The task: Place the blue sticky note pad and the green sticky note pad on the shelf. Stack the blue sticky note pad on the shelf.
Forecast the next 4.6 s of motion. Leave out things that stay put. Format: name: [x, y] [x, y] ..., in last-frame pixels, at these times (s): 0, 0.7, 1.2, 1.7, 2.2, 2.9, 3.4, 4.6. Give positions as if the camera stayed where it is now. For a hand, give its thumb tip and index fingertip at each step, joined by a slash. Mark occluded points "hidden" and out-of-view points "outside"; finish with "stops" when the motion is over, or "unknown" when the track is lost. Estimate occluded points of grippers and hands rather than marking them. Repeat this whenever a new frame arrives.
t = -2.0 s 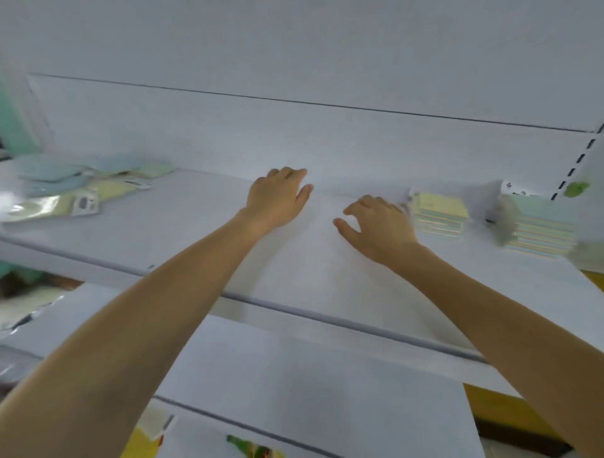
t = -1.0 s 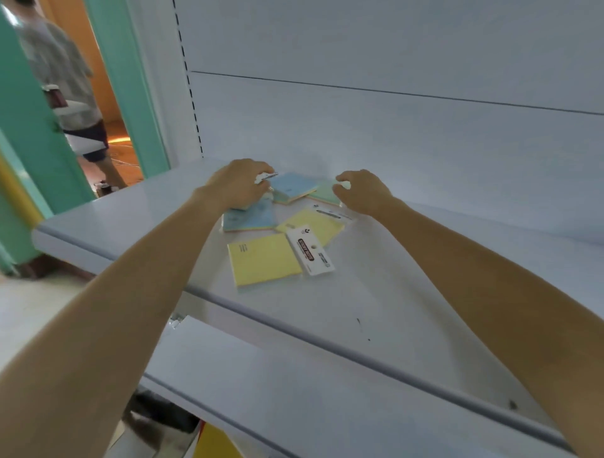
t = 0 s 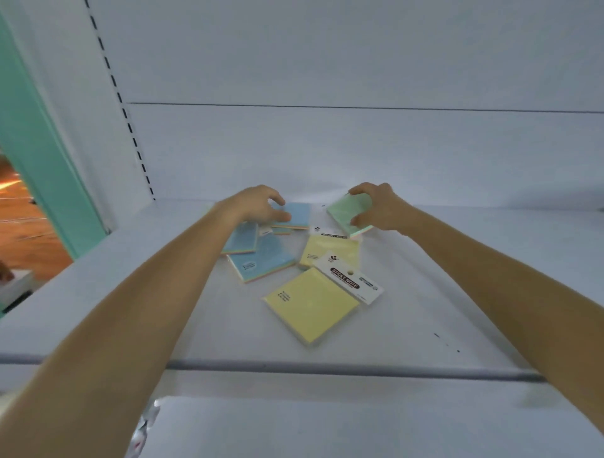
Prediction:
blue sticky note pad: [293, 215] [413, 197] [580, 209] [580, 222] [560, 219] stops
green sticky note pad: [349, 212] [502, 219] outside outside outside outside outside outside
left hand: [291, 216]/[284, 205] [402, 189]/[409, 174] [576, 213]/[559, 196] [567, 219]/[552, 211] outside outside outside [293, 232]/[275, 233]
right hand: [351, 222]/[350, 192] [540, 227]/[520, 197] outside outside outside outside outside [356, 231]/[339, 219]

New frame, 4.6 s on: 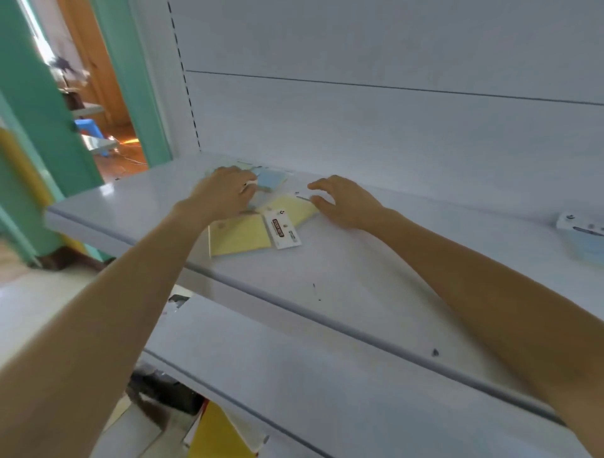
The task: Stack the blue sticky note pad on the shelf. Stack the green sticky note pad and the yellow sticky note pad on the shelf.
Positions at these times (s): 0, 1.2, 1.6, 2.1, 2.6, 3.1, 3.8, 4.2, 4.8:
blue sticky note pad: hidden [226, 155] [300, 153] [446, 183] [551, 208] [553, 210] outside outside outside
blue sticky note pad: [268, 178] [305, 177] [398, 188] [556, 234] outside outside outside hidden hidden
left hand: [254, 184]/[251, 186] [212, 158]/[226, 145] [288, 162]/[301, 144] [423, 187]/[433, 165] [522, 213]/[526, 188] [522, 219]/[522, 192] outside outside/[601, 233] [514, 186]/[506, 158]
right hand: [312, 197]/[309, 186] [316, 178]/[316, 164] [420, 200]/[418, 176] [592, 253]/[583, 219] outside outside outside outside [592, 252]/[566, 228]

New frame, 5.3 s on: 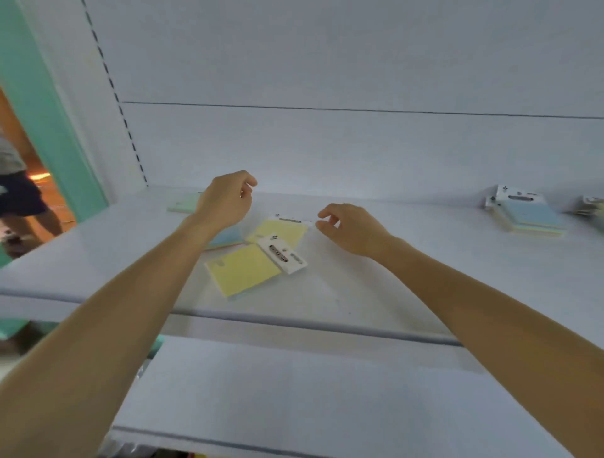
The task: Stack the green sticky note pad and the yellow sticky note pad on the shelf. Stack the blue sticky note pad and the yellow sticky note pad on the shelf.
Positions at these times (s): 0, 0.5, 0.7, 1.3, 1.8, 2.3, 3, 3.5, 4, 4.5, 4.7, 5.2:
green sticky note pad: [185, 202] [203, 201] [204, 202] [226, 176] [428, 202] outside [591, 190] outside outside outside outside outside
yellow sticky note pad: [279, 231] [285, 222] [284, 221] [308, 204] [546, 240] outside outside outside stops
left hand: [242, 189]/[252, 184] [188, 200]/[193, 197] [195, 203]/[189, 209] [204, 179]/[213, 163] [407, 212]/[413, 188] [601, 243]/[597, 211] [583, 199]/[574, 173] outside outside outside outside outside
right hand: [317, 220]/[318, 216] [298, 215]/[294, 212] [281, 219]/[294, 219] [327, 211]/[318, 185] [572, 260]/[568, 222] outside outside outside outside outside outside outside

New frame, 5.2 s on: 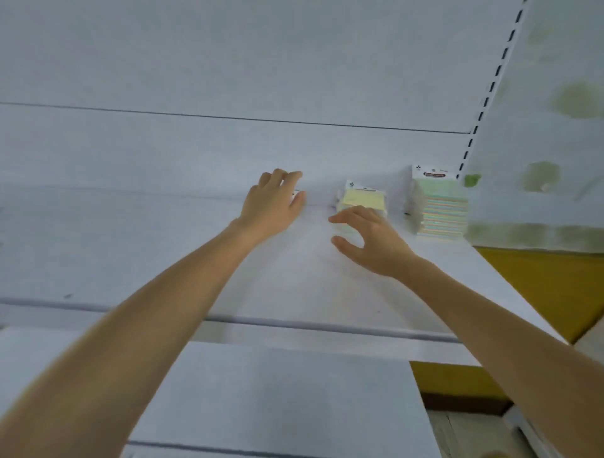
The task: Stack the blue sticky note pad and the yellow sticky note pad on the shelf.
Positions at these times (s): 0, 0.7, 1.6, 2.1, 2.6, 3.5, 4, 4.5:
blue sticky note pad: outside outside [27, 201] [21, 200] [13, 186] [192, 202] [269, 188] [284, 200]
yellow sticky note pad: outside outside [34, 208] [32, 205] [32, 193] [254, 233] [331, 219] [333, 222]
left hand: [298, 192]/[295, 172] outside [13, 194]/[19, 191] outside/[16, 176] outside/[5, 169] [171, 202]/[183, 180] [253, 186]/[259, 170] [271, 185]/[274, 177]
right hand: [330, 238]/[329, 222] outside [23, 209]/[75, 198] [26, 207]/[64, 192] [45, 202]/[51, 180] [268, 253]/[274, 220] [346, 240]/[349, 208] [355, 235]/[345, 204]

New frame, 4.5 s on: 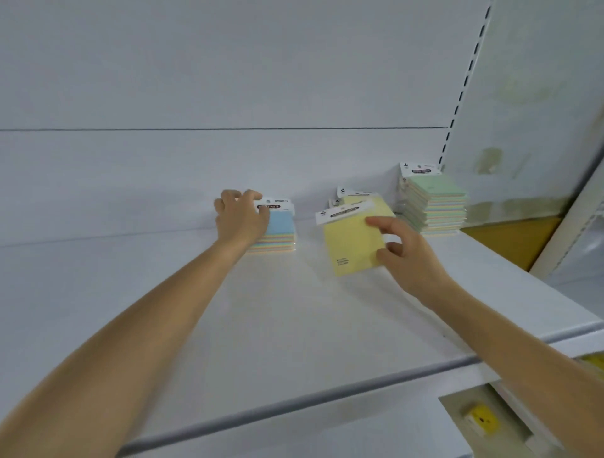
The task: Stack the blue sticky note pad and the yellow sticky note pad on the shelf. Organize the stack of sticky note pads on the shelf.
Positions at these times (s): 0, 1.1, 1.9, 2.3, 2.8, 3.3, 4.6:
yellow sticky note pad: [354, 241] [366, 200] stops
left hand: [260, 206]/[258, 196] [346, 259]/[346, 252] [234, 212]/[227, 200] [273, 235]/[255, 213] [270, 251]/[253, 214] [262, 236]/[258, 215] [259, 246]/[250, 216]
right hand: [380, 251]/[363, 219] [370, 214]/[370, 200] [291, 215]/[296, 194] [290, 244]/[291, 217] [290, 240]/[287, 228] [286, 236]/[288, 218] [290, 238]/[288, 223]

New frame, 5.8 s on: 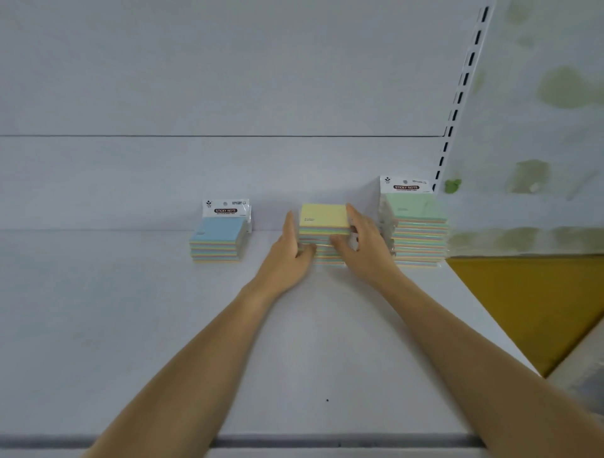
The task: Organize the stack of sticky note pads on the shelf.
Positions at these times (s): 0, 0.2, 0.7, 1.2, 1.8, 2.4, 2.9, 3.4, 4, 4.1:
left hand: [309, 243]/[288, 209] [311, 241]/[289, 210] [312, 257]/[301, 224] [314, 251]/[310, 235] [306, 232]/[306, 219] [308, 255]/[308, 240] [307, 255]/[307, 243] [310, 259]/[305, 246] [413, 251]/[396, 227] [423, 259]/[412, 243]
right hand: [331, 238]/[347, 208] [332, 263]/[360, 218] [335, 258]/[339, 238] [338, 247]/[336, 230] [342, 230]/[342, 217] [341, 259]/[342, 251] [340, 247]/[335, 248] [344, 254]/[345, 242] [429, 250]/[443, 217] [426, 262]/[426, 239]

